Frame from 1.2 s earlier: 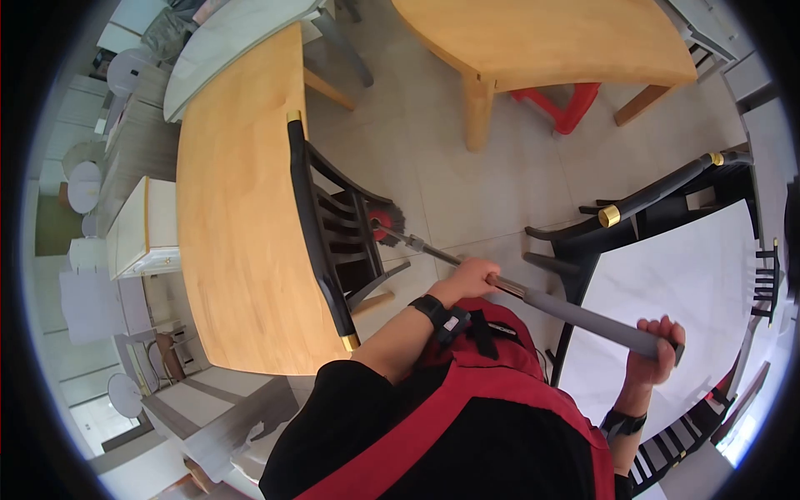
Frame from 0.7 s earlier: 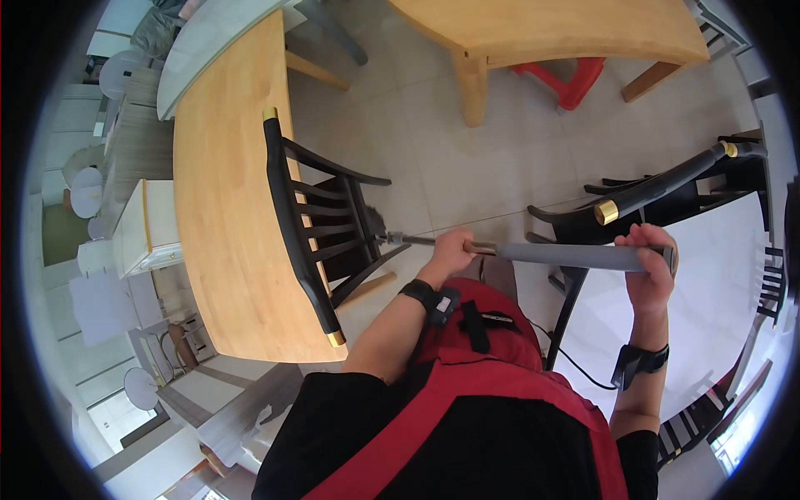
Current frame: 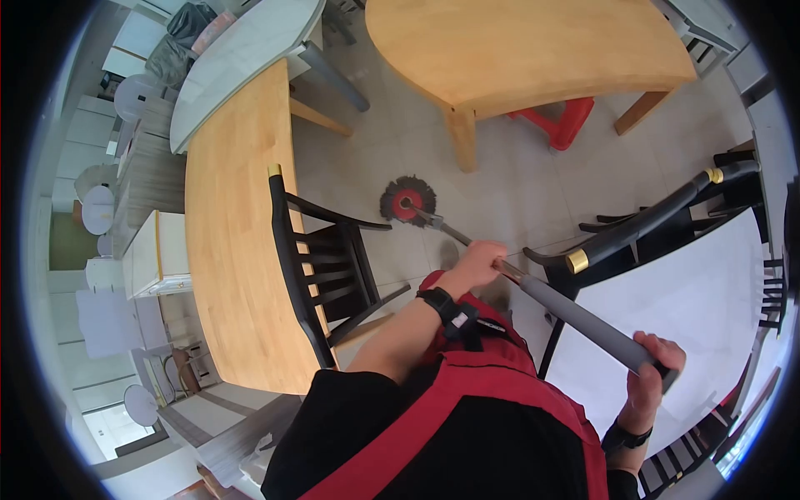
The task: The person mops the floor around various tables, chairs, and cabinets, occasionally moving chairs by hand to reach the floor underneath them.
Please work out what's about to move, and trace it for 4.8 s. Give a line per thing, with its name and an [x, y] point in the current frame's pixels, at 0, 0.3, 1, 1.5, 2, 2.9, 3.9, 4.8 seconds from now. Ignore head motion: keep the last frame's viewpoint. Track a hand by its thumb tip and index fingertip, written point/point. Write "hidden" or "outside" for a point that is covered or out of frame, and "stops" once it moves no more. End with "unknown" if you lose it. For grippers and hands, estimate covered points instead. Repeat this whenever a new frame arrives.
spin mop with red head and gray handle: [462, 239] [377, 171] [295, 130] [341, 87] [325, 109] [339, 138] [382, 195] [333, 192]
left hand: [498, 265]/[497, 261] [423, 197]/[423, 195] [333, 149]/[332, 141] [401, 110]/[396, 104] [365, 140]/[359, 131] [364, 161]/[362, 155] [438, 191]/[437, 191] [380, 201]/[379, 203]
right hand: [644, 371]/[659, 346] [540, 197]/[549, 166] [366, 76]/[371, 65] outside [398, 139]/[397, 124] [393, 188]/[395, 184] [508, 219]/[511, 218] [427, 201]/[428, 203]

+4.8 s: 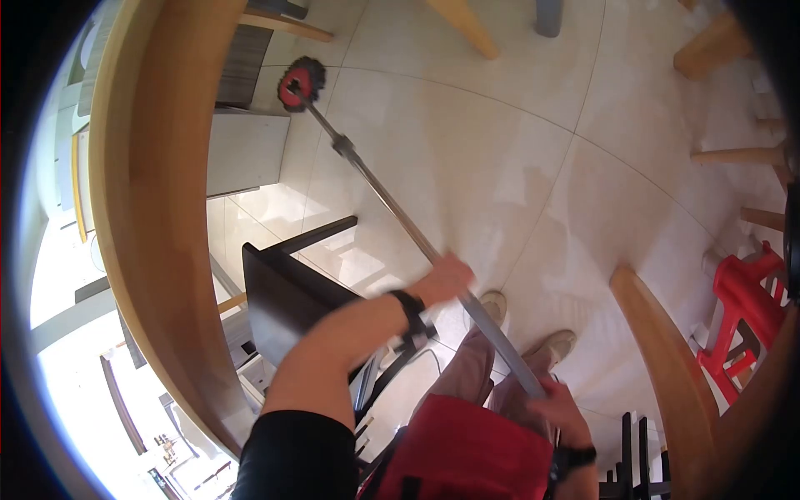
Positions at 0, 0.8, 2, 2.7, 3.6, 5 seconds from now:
spin mop with red head and gray handle: [381, 194] [317, 157] [377, 205] [392, 240] [326, 232] hidden
left hand: [462, 287]/[458, 287] [359, 199]/[360, 195] [446, 302]/[446, 298] [479, 370]/[484, 365] [405, 299]/[396, 292] unknown
right hand: [528, 405]/[527, 393] [446, 315]/[447, 307] [516, 427]/[519, 413] [557, 479]/[560, 471] [511, 482]/[509, 470] unknown

